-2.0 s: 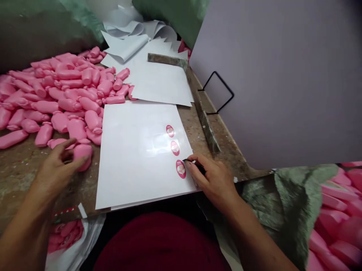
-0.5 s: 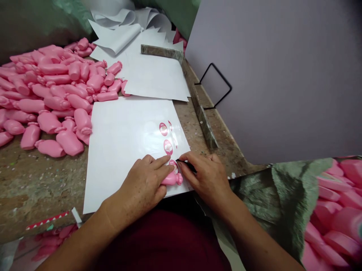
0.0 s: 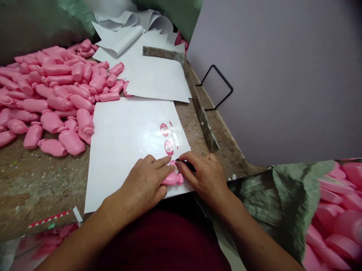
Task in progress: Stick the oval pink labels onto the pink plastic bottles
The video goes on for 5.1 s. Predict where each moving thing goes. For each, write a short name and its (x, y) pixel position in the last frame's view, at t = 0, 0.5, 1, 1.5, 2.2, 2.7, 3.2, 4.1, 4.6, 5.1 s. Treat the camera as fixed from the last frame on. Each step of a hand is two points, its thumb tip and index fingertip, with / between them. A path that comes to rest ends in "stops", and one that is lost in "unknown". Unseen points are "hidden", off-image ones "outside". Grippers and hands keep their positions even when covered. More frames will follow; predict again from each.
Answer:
black blade tool: (187, 163) (187, 163) (192, 160) (186, 184) (184, 184) (206, 159) (198, 171) (202, 170) (199, 170) (197, 167)
pink plastic bottle: (171, 179) (170, 179) (165, 180) (170, 211) (171, 210) (170, 208) (167, 202) (145, 198) (144, 192) (142, 185)
oval pink label: (174, 166) (174, 166) (174, 166) (174, 166) (174, 166) (174, 166) (176, 167) (177, 177) (174, 172) (174, 172)
left hand: (159, 183)/(174, 169) (157, 183)/(175, 170) (155, 183)/(172, 172) (156, 206)/(175, 196) (158, 206)/(176, 196) (157, 206)/(177, 195) (154, 204)/(172, 188) (158, 213)/(164, 188) (155, 205)/(161, 184) (151, 196)/(158, 177)
right hand: (180, 161)/(179, 163) (181, 161)/(178, 162) (184, 159)/(183, 160) (187, 182)/(183, 183) (184, 182)/(181, 182) (204, 164)/(195, 159) (187, 170)/(186, 165) (178, 175)/(184, 172) (186, 165)/(179, 160) (177, 169)/(179, 174)

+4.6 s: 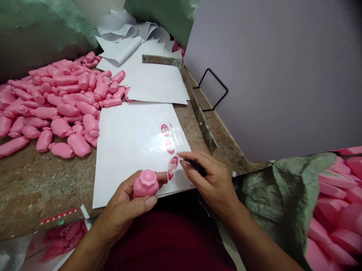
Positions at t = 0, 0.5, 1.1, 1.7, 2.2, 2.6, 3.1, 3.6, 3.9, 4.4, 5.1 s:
black blade tool: (197, 166) (194, 163) (174, 176) (172, 173) (172, 173) (183, 172) (179, 165) (173, 165) (173, 164) (176, 162) (186, 157)
pink plastic bottle: (146, 187) (144, 180) (153, 178) (152, 177) (151, 175) (151, 174) (152, 177) (151, 178) (151, 178) (150, 178) hidden
oval pink label: (173, 168) (173, 168) (154, 184) (154, 182) (155, 182) (153, 179) (153, 181) (151, 182) (151, 182) (150, 180) hidden
left hand: (156, 197)/(161, 179) (152, 189)/(158, 173) (141, 163)/(154, 157) (137, 160)/(154, 156) (154, 168)/(155, 157) (153, 173)/(153, 157) (169, 190)/(158, 161) (166, 190)/(154, 161) (167, 190)/(154, 161) (152, 172)/(157, 162) (24, 220)/(26, 205)
right hand: (185, 162)/(178, 157) (175, 165)/(178, 171) (155, 177)/(158, 185) (154, 177)/(158, 182) (156, 174)/(160, 183) (163, 170)/(168, 164) (160, 169)/(158, 168) (157, 170)/(155, 167) (156, 171)/(157, 168) (159, 167)/(155, 164) (169, 159)/(171, 155)

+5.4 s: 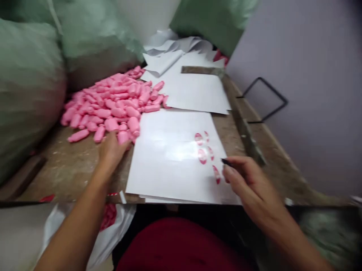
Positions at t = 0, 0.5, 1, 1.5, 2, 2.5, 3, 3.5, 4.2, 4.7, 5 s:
black blade tool: (227, 163) (221, 173) (219, 171) (238, 146) (240, 175) (225, 179) (219, 177) (218, 175) stops
pink plastic bottle: (123, 139) (208, 193) (209, 195) (206, 191) (185, 180) (189, 178) (192, 179) (192, 179) (191, 178) stops
oval pink label: (202, 156) (202, 156) (202, 156) (221, 145) (208, 173) (204, 188) (198, 187) (197, 185) stops
left hand: (131, 138)/(121, 133) (194, 186)/(207, 181) (195, 192)/(208, 188) (197, 190)/(210, 188) (200, 191)/(201, 178) (188, 165)/(195, 162) (182, 161)/(195, 162) (183, 163)/(196, 161) (191, 166)/(197, 160) stops
right hand: (225, 166)/(221, 163) (217, 171)/(211, 169) (216, 168)/(213, 169) (235, 151)/(227, 145) (216, 175)/(217, 170) (206, 177)/(210, 182) (202, 176)/(206, 169) (201, 174)/(205, 166) stops

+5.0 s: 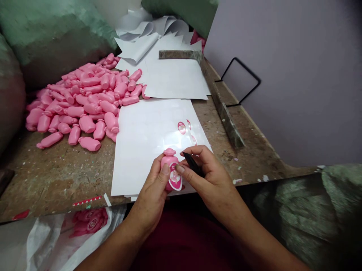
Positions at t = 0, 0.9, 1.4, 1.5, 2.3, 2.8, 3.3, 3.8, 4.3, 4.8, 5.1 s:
black blade tool: (193, 163) (195, 158) (195, 149) (199, 144) (193, 139) (196, 138) (194, 138) (199, 137) (200, 126) (197, 167) (201, 165)
pink plastic bottle: (170, 169) (172, 172) (96, 202) (68, 214) hidden hidden hidden hidden hidden hidden hidden
oval pink label: (175, 177) (174, 176) (93, 211) (66, 222) hidden hidden hidden hidden hidden hidden hidden
oval pink label: (182, 127) (182, 127) (182, 127) (182, 127) (182, 127) (182, 127) (182, 127) (182, 127) (184, 124) (177, 151) (167, 151)
left hand: (168, 160)/(175, 153) (187, 186)/(174, 154) (112, 187)/(120, 175) (81, 200)/(90, 190) (189, 163)/(189, 149) (189, 163)/(190, 148) (189, 163)/(189, 148) (187, 161)/(188, 147) (187, 162)/(188, 148) (153, 148)/(161, 144) (142, 152)/(150, 145)
right hand: (178, 166)/(181, 159) (177, 160)/(178, 161) (196, 149)/(189, 146) (199, 146)/(193, 144) (189, 136)/(188, 138) (190, 137)/(187, 138) (188, 137)/(183, 135) (195, 135)/(188, 130) (196, 125)/(189, 123) (186, 166)/(173, 155) (181, 166)/(175, 159)

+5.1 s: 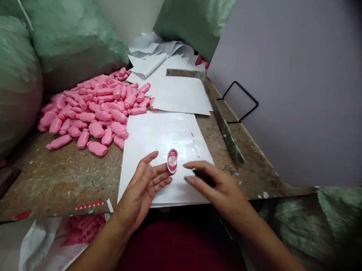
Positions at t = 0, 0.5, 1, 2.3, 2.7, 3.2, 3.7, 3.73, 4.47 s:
black blade tool: (204, 177) (231, 154) (190, 168) (185, 176) (185, 175) (186, 179) (188, 173) (188, 173) (194, 168)
pink plastic bottle: (97, 148) (97, 148) hidden (166, 181) (166, 180) (166, 179) (166, 179) (166, 179) (46, 227)
oval pink label: (173, 161) (212, 153) (174, 175) (171, 186) (171, 186) (171, 185) (168, 182) (168, 182) hidden
left hand: (150, 161)/(156, 154) (129, 159)/(128, 151) unknown
right hand: (185, 176)/(179, 169) (206, 156)/(202, 161) (174, 168)/(178, 175) (170, 177)/(177, 188) (170, 175)/(178, 186) (173, 177)/(175, 186) (174, 172)/(179, 170) (174, 172)/(178, 170) (181, 167)/(181, 162)

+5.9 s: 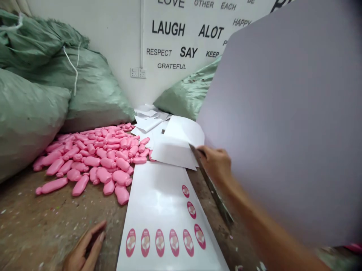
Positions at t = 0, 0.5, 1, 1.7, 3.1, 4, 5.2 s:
black blade tool: (197, 151) (183, 165) (189, 170) (189, 236) (181, 231) hidden hidden
pink plastic bottle: hidden hidden hidden (125, 198) (158, 220) (157, 220) (171, 240)
white label backing sheet: (178, 142) (173, 149) (173, 152) (178, 160) stops
right hand: (199, 150)/(196, 151) (184, 163)/(182, 170) (187, 171)/(183, 168) (187, 236)/(182, 234) (184, 232)/(181, 234) (182, 228)/(192, 239) (176, 232)/(182, 245)

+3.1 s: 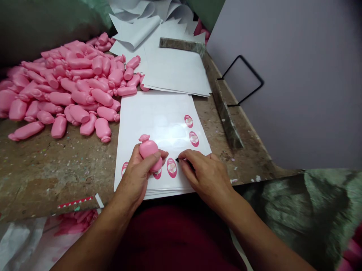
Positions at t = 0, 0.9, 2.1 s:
pink plastic bottle: (150, 154) (149, 154) (164, 171)
oval pink label: (172, 168) (177, 169) (166, 177)
left hand: (162, 151)/(154, 146) (159, 149)/(153, 142) (151, 149)/(169, 151)
right hand: (182, 160)/(178, 161) (179, 159)/(190, 166) (170, 164)/(178, 174)

